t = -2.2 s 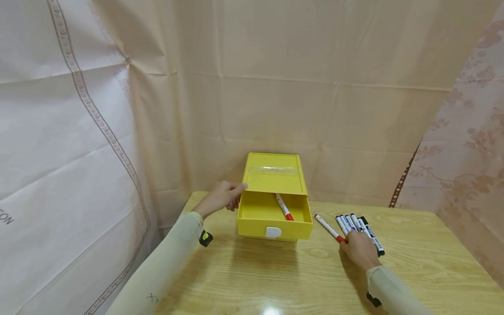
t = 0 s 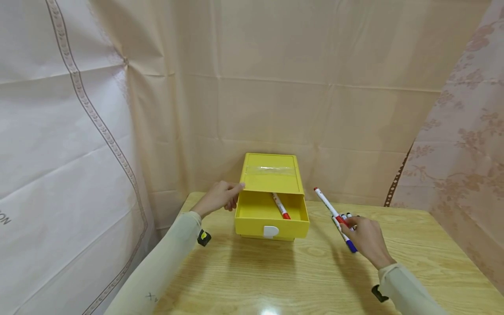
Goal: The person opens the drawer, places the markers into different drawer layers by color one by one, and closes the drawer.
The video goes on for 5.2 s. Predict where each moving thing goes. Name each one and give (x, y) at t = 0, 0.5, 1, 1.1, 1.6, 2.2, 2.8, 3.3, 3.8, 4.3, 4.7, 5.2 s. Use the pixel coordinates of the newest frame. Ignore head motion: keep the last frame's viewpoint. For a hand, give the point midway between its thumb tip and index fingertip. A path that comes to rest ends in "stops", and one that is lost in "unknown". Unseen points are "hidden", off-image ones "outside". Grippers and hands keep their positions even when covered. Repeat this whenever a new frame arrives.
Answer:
white marker with red cap: (332, 208) (330, 204) (327, 201) (326, 200) (319, 198) (311, 197) (304, 199) (296, 200) (291, 202) (285, 206) (284, 217) (271, 218)
right hand: (343, 225) (340, 220) (337, 218) (336, 218) (333, 216) (327, 217) (321, 217) (314, 216) (310, 216) (307, 217) stops

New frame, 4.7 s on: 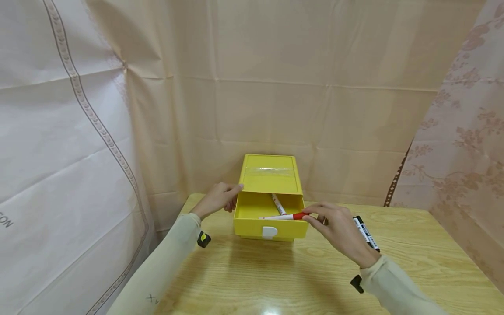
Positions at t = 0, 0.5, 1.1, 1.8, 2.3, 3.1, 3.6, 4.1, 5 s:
white marker with red cap: (283, 217) (270, 218) (270, 218) (270, 218) (270, 218) (270, 218) (270, 218) (270, 218) hidden
right hand: (304, 217) (303, 218) (310, 219) (310, 229) (301, 242) (285, 246) (279, 239) (275, 232) (273, 229)

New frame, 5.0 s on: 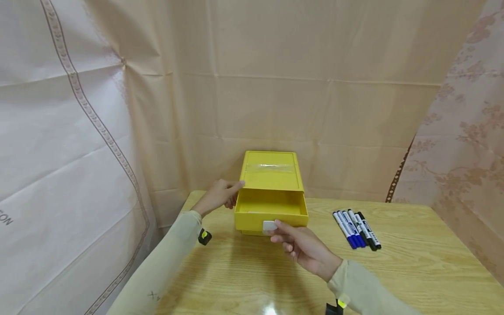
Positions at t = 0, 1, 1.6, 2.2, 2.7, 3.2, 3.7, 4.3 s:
yellow drawer with white tab: (272, 214) (271, 204) (271, 201) stops
right hand: (274, 226) (273, 212) (272, 205) (273, 202) (273, 203) (276, 211) (278, 222) (272, 227)

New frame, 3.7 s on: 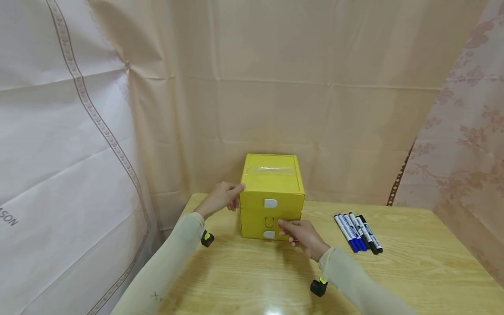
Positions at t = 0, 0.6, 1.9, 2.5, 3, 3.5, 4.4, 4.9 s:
yellow drawer with loop handle: (270, 227) (270, 227) (271, 226) (271, 231) (271, 237) stops
right hand: (279, 224) (273, 229) (271, 237) (272, 251) (272, 260) (280, 265) (313, 253) (332, 247)

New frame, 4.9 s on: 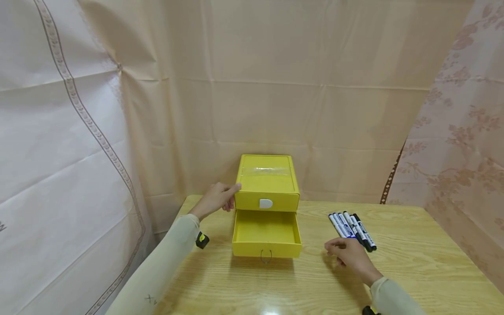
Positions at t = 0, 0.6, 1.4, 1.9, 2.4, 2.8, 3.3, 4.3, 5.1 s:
right hand: (327, 246) (343, 244) (347, 245) (347, 243) (347, 245) (349, 246) (349, 245) (347, 243) (343, 242)

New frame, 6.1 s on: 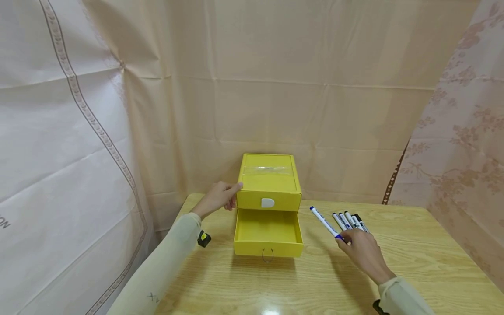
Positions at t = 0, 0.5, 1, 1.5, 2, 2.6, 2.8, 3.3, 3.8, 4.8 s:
white marker with blue cap: (327, 225) (324, 225) (322, 226) (316, 227) (310, 227) (303, 225) (300, 225) (292, 226) (284, 229) (279, 241)
right hand: (338, 240) (335, 240) (333, 243) (329, 243) (324, 241) (316, 239) (314, 239) (306, 238) (299, 239) (292, 241)

